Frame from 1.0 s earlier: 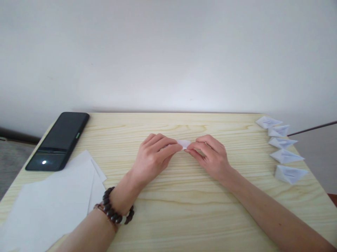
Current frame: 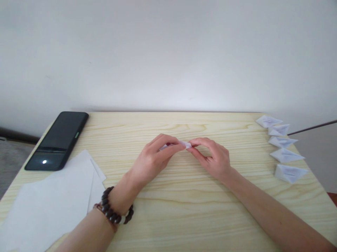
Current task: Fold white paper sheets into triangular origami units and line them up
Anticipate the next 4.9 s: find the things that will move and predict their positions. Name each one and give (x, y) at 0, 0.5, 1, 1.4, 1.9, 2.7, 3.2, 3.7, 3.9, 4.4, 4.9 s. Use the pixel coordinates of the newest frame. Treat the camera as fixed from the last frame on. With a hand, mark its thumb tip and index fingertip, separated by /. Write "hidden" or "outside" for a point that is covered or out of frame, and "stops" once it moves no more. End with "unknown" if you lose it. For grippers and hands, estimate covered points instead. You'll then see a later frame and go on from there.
white folded paper: (179, 144) (184, 148) (177, 143) (178, 144) (175, 158) (167, 169) (167, 168) (168, 171) (168, 173) (167, 172) (176, 154)
left hand: (176, 151)/(187, 148) (179, 151)/(183, 149) (175, 145)/(180, 136) (176, 147)/(181, 139) (182, 154)/(181, 152) (181, 154)/(183, 157) (183, 153)/(182, 161) (184, 159)/(183, 165) (185, 158)/(183, 165) (183, 159)/(182, 165) (183, 154)/(181, 146)
right hand: (191, 148)/(190, 144) (190, 151)/(188, 148) (193, 146)/(190, 145) (195, 143)/(192, 141) (191, 150)/(190, 148) (189, 158)/(186, 158) (190, 160)/(183, 160) (188, 161)/(192, 168) (189, 161)/(193, 169) (189, 162)/(191, 168) (198, 147)/(198, 155)

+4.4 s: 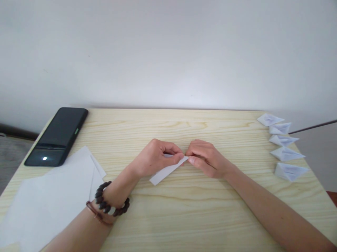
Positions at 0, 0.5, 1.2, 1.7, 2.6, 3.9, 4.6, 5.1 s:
white folded paper: (167, 169) (177, 151) (192, 144) (189, 145) (185, 147) (192, 140) (188, 138) (184, 133)
left hand: (183, 156)/(182, 163) (183, 151)/(181, 144) (180, 144)/(171, 141) (179, 143)/(172, 141) (177, 146)/(178, 146) (179, 140)/(179, 143) (177, 142)/(179, 145) (178, 139)/(176, 142)
right hand: (189, 159)/(191, 165) (199, 144)/(198, 152) (192, 148)/(192, 142) (192, 151)/(190, 146) (192, 151)/(186, 151) (191, 142)/(192, 140) (193, 144)/(190, 133) (196, 135)/(191, 139)

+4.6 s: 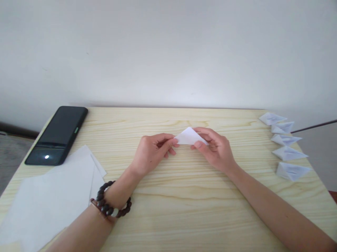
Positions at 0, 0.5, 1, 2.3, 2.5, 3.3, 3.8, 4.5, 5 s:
white folded paper: (190, 137) (185, 132) (184, 135) (184, 141) (186, 140) (186, 143) (186, 143) (181, 143) (171, 134)
left hand: (178, 141)/(179, 144) (179, 138)/(177, 141) (180, 145)/(180, 149) (180, 147)/(169, 164) (181, 145)/(169, 163) (188, 157)/(185, 134) (187, 154)/(186, 134) (176, 149)/(181, 131) (171, 134)/(169, 124)
right hand: (194, 143)/(191, 132) (198, 134)/(192, 138) (198, 135)/(191, 136) (192, 142)/(188, 149) (194, 142)/(190, 145) (188, 152)/(192, 154) (189, 150)/(193, 157) (190, 148)/(190, 152) (175, 132)/(174, 127)

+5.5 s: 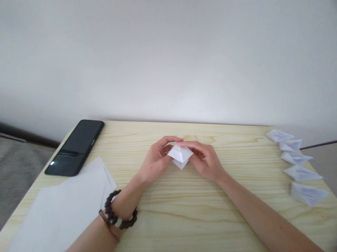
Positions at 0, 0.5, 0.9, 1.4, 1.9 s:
left hand: (181, 153)/(181, 142) (174, 154)/(180, 138) (178, 145)/(180, 138) stops
right hand: (185, 154)/(178, 146) (190, 150)/(180, 149) (191, 152)/(179, 152) (188, 154)/(179, 153) (183, 155)/(186, 151)

